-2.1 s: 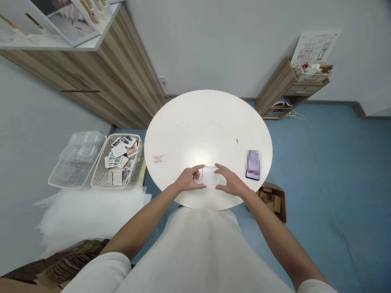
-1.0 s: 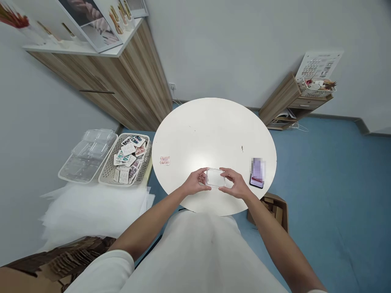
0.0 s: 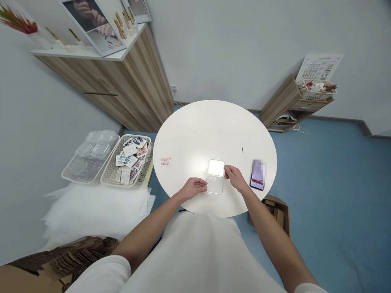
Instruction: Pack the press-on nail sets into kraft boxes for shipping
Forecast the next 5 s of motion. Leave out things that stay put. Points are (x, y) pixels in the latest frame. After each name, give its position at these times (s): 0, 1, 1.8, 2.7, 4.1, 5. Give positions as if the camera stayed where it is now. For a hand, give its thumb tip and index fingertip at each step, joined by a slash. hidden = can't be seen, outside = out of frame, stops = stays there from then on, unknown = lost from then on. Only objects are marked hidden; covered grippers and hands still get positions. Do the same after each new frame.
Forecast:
card of pink press-on nails: (166, 162) (166, 162) (166, 162) (166, 162) (167, 162) (195, 181)
left hand: (207, 190)/(207, 186) (207, 188)/(207, 181) (207, 187)/(209, 181) (173, 180)/(172, 175) (161, 169)/(164, 158) (187, 187)/(192, 174)
right hand: (226, 167)/(221, 170) (218, 188)/(220, 180) (219, 189)/(218, 183) (198, 182)/(196, 176) (173, 168)/(172, 160) (199, 189)/(201, 176)

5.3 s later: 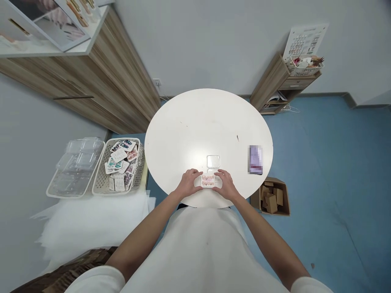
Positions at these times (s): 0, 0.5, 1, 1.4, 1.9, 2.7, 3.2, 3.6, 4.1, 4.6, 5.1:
clear plastic hinged case: (213, 168) (213, 168) (213, 168) (213, 168) (213, 168) (213, 168) (213, 174) (213, 176) (209, 188) (207, 192) (207, 192)
card of pink press-on nails: (208, 181) (214, 181) (213, 176) (214, 176) (214, 175) (214, 175) (213, 180) (214, 182) (208, 193) stops
left hand: (203, 189)/(204, 174) (209, 189)/(210, 176) (208, 183)/(210, 171) (208, 182)/(210, 171) (208, 182)/(210, 170) (209, 181)/(204, 172) (209, 178)/(207, 178) (208, 181)/(207, 179) (201, 193)/(202, 188) (199, 192)/(202, 188) (196, 193)/(200, 186)
right hand: (213, 188)/(214, 175) (219, 189)/(219, 176) (219, 183)/(218, 172) (219, 183)/(218, 171) (219, 183)/(218, 171) (219, 183)/(220, 168) (219, 184)/(219, 172) (221, 182)/(219, 174) (218, 182)/(215, 177) (223, 188)/(217, 180) (214, 197)/(215, 186)

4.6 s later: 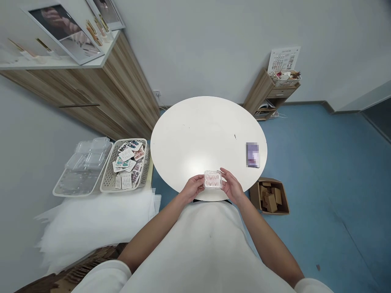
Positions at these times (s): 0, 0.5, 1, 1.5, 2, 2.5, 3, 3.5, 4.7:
clear plastic hinged case: (213, 180) (212, 180) (215, 182) (223, 176) (229, 172) (226, 172) (209, 168) (166, 165) (163, 156)
card of pink press-on nails: (213, 181) (212, 181) (215, 182) (223, 176) (229, 172) (226, 172) (209, 168) (166, 165) hidden
left hand: (206, 179)/(207, 178) (203, 181)/(205, 177) (211, 188)/(213, 186) (221, 183)/(221, 182) (229, 179)/(228, 178) (225, 178)/(223, 176) (206, 176)/(201, 170) (165, 167)/(161, 165) (167, 174)/(158, 168)
right hand: (227, 174)/(220, 169) (219, 183)/(219, 176) (221, 187)/(223, 176) (230, 181)/(229, 171) (237, 176)/(234, 167) (232, 175)/(230, 168) (215, 171)/(216, 165) (169, 169)/(173, 160) (170, 185)/(173, 166)

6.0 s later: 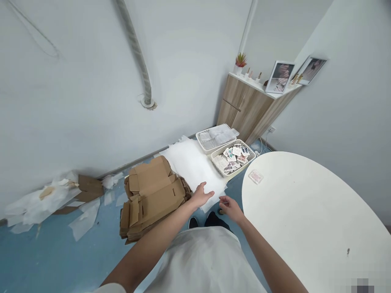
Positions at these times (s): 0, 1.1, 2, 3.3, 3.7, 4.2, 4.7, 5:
white foam wrapping sheet: (194, 167) (193, 159) (194, 163) (196, 164) (195, 163) (195, 164) (210, 171) (246, 184)
left hand: (213, 188)/(206, 179) (200, 171)/(200, 173) (200, 169)/(196, 167) (203, 167)/(203, 170) (200, 165)/(201, 168) (202, 167)/(200, 164) (216, 184)/(206, 175) (236, 192)/(223, 185)
right hand: (220, 200)/(219, 196) (202, 182)/(197, 174) (208, 168)/(207, 167) (206, 167)/(207, 166) (210, 169)/(210, 167) (211, 167)/(207, 162) (239, 179)/(234, 169) (278, 205)/(270, 201)

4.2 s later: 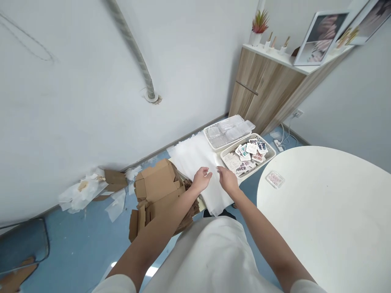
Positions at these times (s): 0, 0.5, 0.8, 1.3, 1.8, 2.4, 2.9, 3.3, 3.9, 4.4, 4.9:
clear plastic hinged case: (275, 179) (275, 179) (275, 179) (275, 179) (275, 179) (275, 179) (275, 179) (273, 178) (290, 205) (316, 266) (313, 263)
card of pink press-on nails: (275, 179) (275, 179) (275, 179) (275, 179) (275, 179) (275, 179) (275, 179) (273, 178) (290, 205) (316, 266) (312, 264)
white foam wrapping sheet: (203, 169) (220, 178) (262, 195) (321, 235) (326, 239) (321, 240) stops
left hand: (211, 174)/(209, 170) (227, 193)/(216, 182) (250, 203)/(235, 192) (309, 256)/(307, 228) (301, 264)/(307, 245) (300, 252)/(306, 234) (285, 220)/(285, 202) (269, 182)/(266, 170) (281, 205)/(283, 195) (308, 269)/(313, 256) (292, 271)/(298, 258)
right hand: (221, 174)/(216, 167) (254, 192)/(249, 180) (307, 231)/(295, 224) outside/(345, 287) (327, 291)/(343, 283) (315, 275)/(325, 263) (314, 263)/(321, 253) (285, 200)/(285, 194) (297, 219)/(296, 213) (317, 283)/(319, 274) (305, 292)/(304, 285)

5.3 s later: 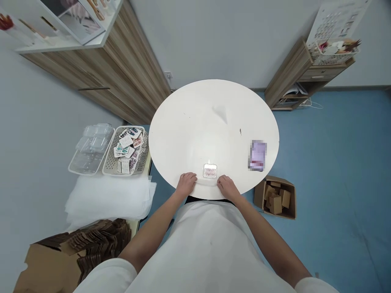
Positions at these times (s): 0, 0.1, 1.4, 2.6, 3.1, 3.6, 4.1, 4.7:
clear plastic hinged case: (210, 171) (210, 171) (204, 174) (202, 167) (205, 170) (204, 170) (201, 179) (199, 168)
white foam wrapping sheet: (210, 150) (210, 150) (209, 148) (210, 146) (211, 150) (211, 150) (203, 157) (200, 155)
left hand: (194, 183)/(199, 181) (193, 181)/(198, 181) (192, 178)/(200, 173) (200, 169)/(202, 165) (196, 163)/(194, 164) (201, 177)/(207, 167) (197, 183)/(199, 177) (185, 168)/(182, 173)
right hand: (218, 185)/(217, 184) (218, 190)/(218, 181) (213, 178)/(209, 176) (207, 168)/(209, 170) (219, 169)/(217, 170) (206, 179)/(207, 171) (202, 185)/(205, 180) (212, 167)/(213, 169)

